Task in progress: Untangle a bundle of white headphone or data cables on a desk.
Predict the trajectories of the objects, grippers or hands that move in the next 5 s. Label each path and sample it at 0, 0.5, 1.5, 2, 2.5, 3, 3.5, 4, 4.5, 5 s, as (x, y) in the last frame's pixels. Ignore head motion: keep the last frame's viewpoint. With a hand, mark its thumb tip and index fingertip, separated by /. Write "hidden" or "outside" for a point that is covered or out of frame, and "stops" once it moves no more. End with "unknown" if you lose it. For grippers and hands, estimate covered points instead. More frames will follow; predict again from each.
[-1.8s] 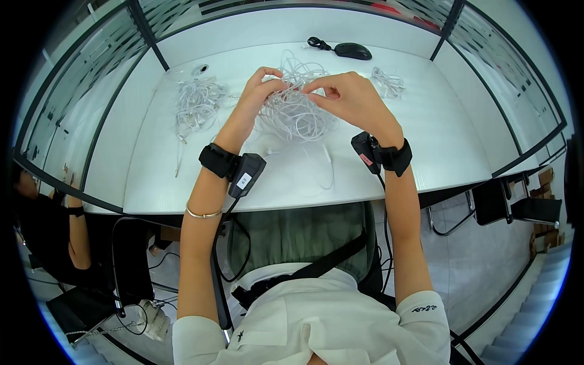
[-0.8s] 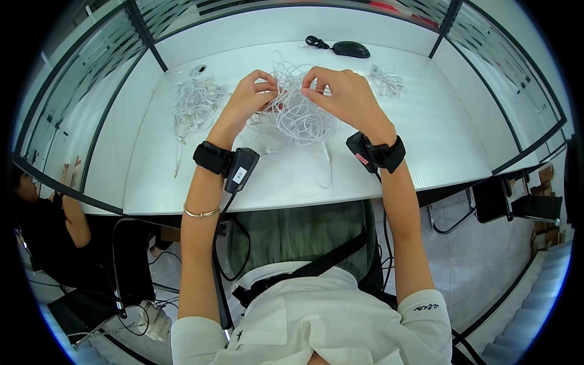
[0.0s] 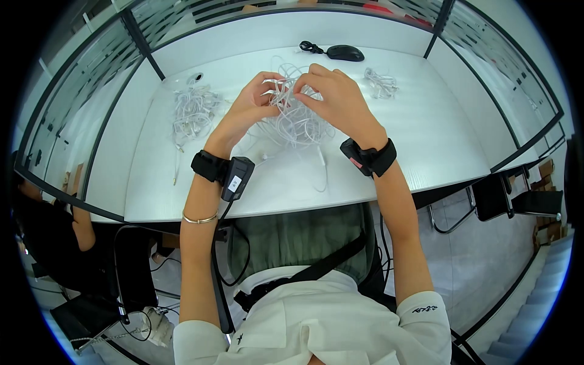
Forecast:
tangled bundle of white earphone cables: (294, 111) (292, 112) (295, 116) (293, 118) (294, 120) (298, 119) (294, 114) (284, 115) (281, 120) (283, 124)
left hand: (279, 111)/(286, 80) (286, 97)/(283, 83) (269, 96)/(282, 83) (276, 104)/(282, 84) (284, 104)/(285, 87) (282, 102)/(279, 83) (260, 84)/(249, 73) (247, 90)/(247, 95) (252, 82)/(257, 92) (259, 84)/(265, 89)
right hand: (301, 97)/(302, 93) (302, 94)/(301, 92) (300, 98)/(304, 97) (302, 98)/(302, 94) (300, 98)/(301, 94) (290, 93)/(284, 80) (299, 99)/(308, 92) (306, 84)/(312, 89) (286, 116)/(284, 103) (275, 110)/(278, 108)

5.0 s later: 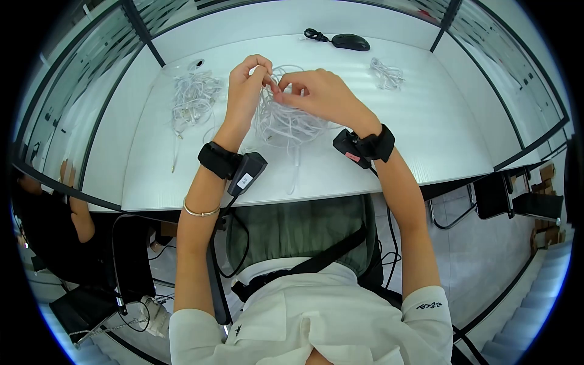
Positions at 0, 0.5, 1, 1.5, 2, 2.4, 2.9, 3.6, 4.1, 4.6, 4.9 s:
tangled bundle of white earphone cables: (288, 109) (296, 106) (303, 106) (306, 110) (303, 110) (296, 107) (296, 105) (297, 93) (285, 90) (291, 92) (301, 92)
left hand: (264, 68)/(270, 73) (295, 93)/(293, 71) (290, 90)/(295, 79) (297, 124)/(312, 88) (297, 98)/(304, 84) (257, 58)/(274, 70) (264, 68)/(268, 63) (275, 87)/(277, 54) (248, 54)/(252, 52) (278, 75)/(278, 47) (293, 84)/(284, 56)
right hand: (280, 96)/(283, 94) (304, 73)/(308, 73) (341, 33)/(334, 36) (350, 36)/(344, 29) (307, 71)/(286, 44) (300, 83)/(288, 70) (313, 117)/(296, 90) (348, 39)/(343, 36) (388, 25)/(371, 34) outside outside

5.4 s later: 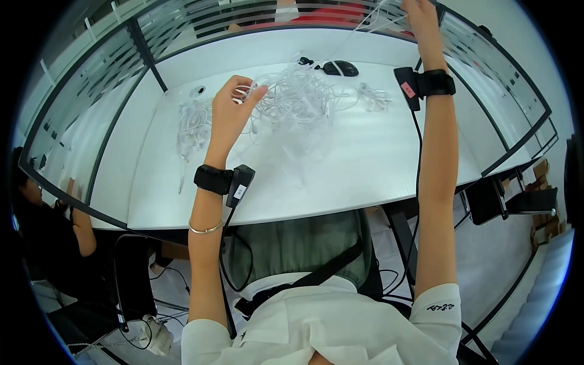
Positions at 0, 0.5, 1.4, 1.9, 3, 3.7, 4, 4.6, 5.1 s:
tangled bundle of white earphone cables: (292, 102) (282, 117) (291, 94) (298, 83) (276, 113) (263, 100) (263, 122) (272, 129) (261, 130)
left hand: (265, 89)/(253, 87) (248, 92)/(243, 99) (192, 70)/(192, 73) (174, 69)/(173, 70) (253, 106)/(250, 96) (218, 80)/(213, 80) (220, 106)/(218, 101) (293, 76)/(294, 84) (205, 16)/(225, 25)
right hand: outside (309, 97)/(309, 81) (367, 39)/(359, 35) (390, 25)/(382, 27) (325, 94)/(322, 98) (421, 11)/(415, 22) (382, 24)/(368, 21) (347, 45)/outside (282, 99)/(286, 107)

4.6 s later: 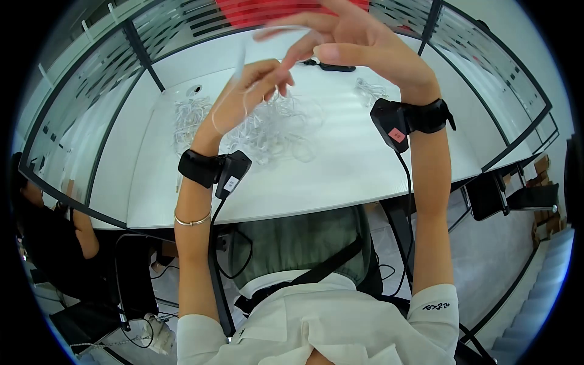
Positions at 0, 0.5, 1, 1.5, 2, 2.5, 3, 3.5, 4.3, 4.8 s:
tangled bundle of white earphone cables: (265, 126) (255, 127) (254, 123) (256, 123) (255, 124) (255, 127) (253, 127) (259, 127) (264, 120) (261, 124)
left hand: (286, 72)/(288, 81) (196, 16)/(216, 24) (139, 48)/(159, 42) (115, 48)/(134, 34) (125, 55)/(140, 44) (121, 87)/(129, 81) (203, 101)/(182, 110) (242, 175)/(247, 157) (317, 140)/(319, 138) (307, 130)/(316, 109)
right hand: (333, 38)/outside (276, 96)/(281, 104) (334, 41)/(337, 55) (336, 52)/(329, 72) outside/(361, 5) (391, 56)/(401, 79) (450, 50)/(441, 56) (482, 51)/(470, 44) (520, 64)/(512, 55) (494, 47)/(478, 33)

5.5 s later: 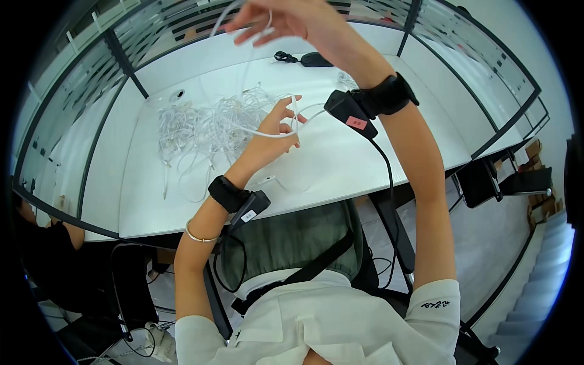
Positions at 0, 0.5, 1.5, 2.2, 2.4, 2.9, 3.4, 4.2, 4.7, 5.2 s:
tangled bundle of white earphone cables: (235, 128) (234, 128) (230, 126) (232, 127) (235, 128) (243, 129) (238, 128) (233, 128) (234, 114) (235, 101)
left hand: (296, 138)/(300, 99) (296, 117)/(302, 100) (284, 111)/(292, 107) (282, 107)/(287, 108) (279, 107)/(283, 108) (214, 69)/(226, 69) (257, 53)/(253, 61) (205, 114)/(208, 102) unknown
right hand: outside/(242, 20) (268, 94)/(275, 102) (292, 104)/(287, 106) (459, 55)/(452, 53) (483, 67)/(479, 65) (510, 85)/(504, 77) (313, 116)/(305, 79) (304, 106)/(309, 114) unknown

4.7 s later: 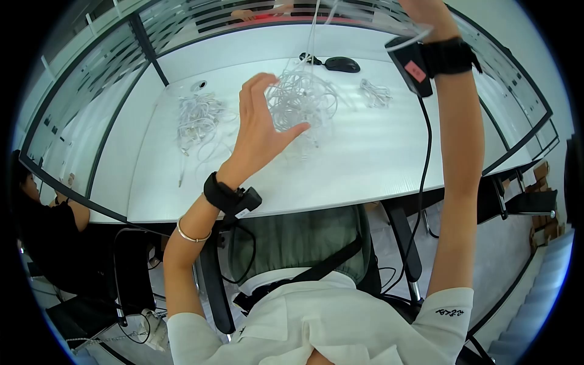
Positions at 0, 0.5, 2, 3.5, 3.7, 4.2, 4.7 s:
tangled bundle of white earphone cables: (265, 109) (267, 96) (256, 126) stops

